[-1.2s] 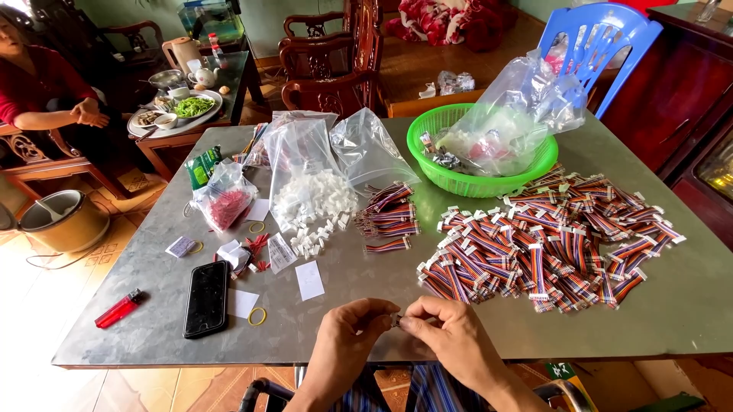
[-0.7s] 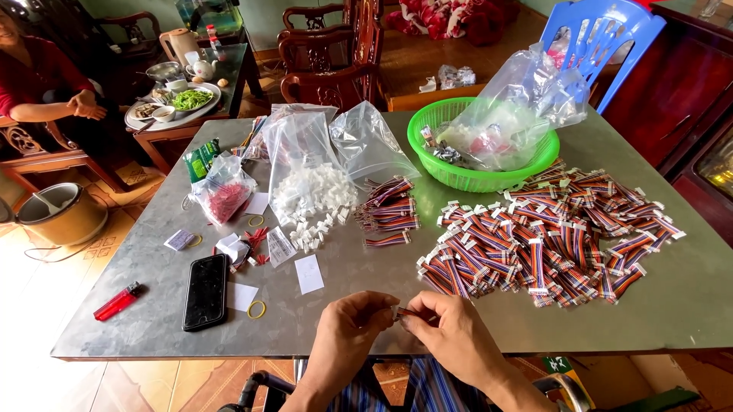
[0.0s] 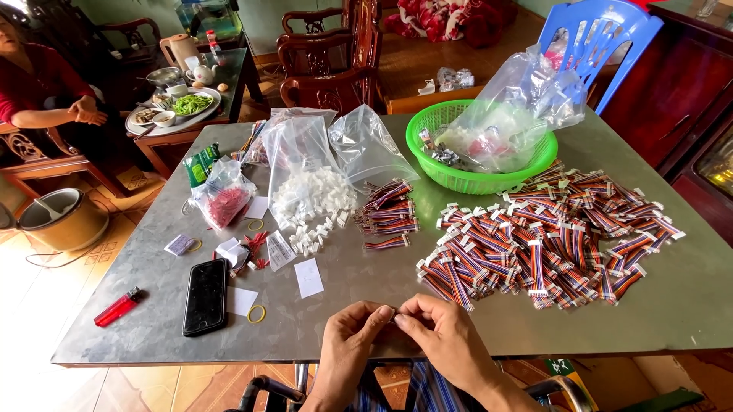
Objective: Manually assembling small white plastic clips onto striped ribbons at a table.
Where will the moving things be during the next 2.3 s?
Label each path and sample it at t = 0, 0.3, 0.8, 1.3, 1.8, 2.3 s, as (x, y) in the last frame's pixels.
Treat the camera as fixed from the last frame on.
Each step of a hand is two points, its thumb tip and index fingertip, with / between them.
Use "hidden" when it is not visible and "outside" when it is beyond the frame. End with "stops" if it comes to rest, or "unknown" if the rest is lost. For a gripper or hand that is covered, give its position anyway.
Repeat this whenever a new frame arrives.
striped ribbon with white clip: (395, 317) (396, 320) (396, 324) (415, 318) (427, 301) (405, 312)
striped ribbon: (387, 243) (387, 243) (387, 243) (387, 243) (370, 247) (365, 267)
left hand: (389, 308)/(398, 321) (392, 310)/(397, 325) (392, 306)/(396, 322) (405, 286)/(400, 302) (391, 275)/(389, 277) (396, 300)/(396, 315)
right hand: (395, 317)/(396, 329) (396, 317)/(396, 330) (397, 319)/(392, 329) (411, 305)/(409, 315) (422, 303)/(423, 317) (404, 315)/(408, 333)

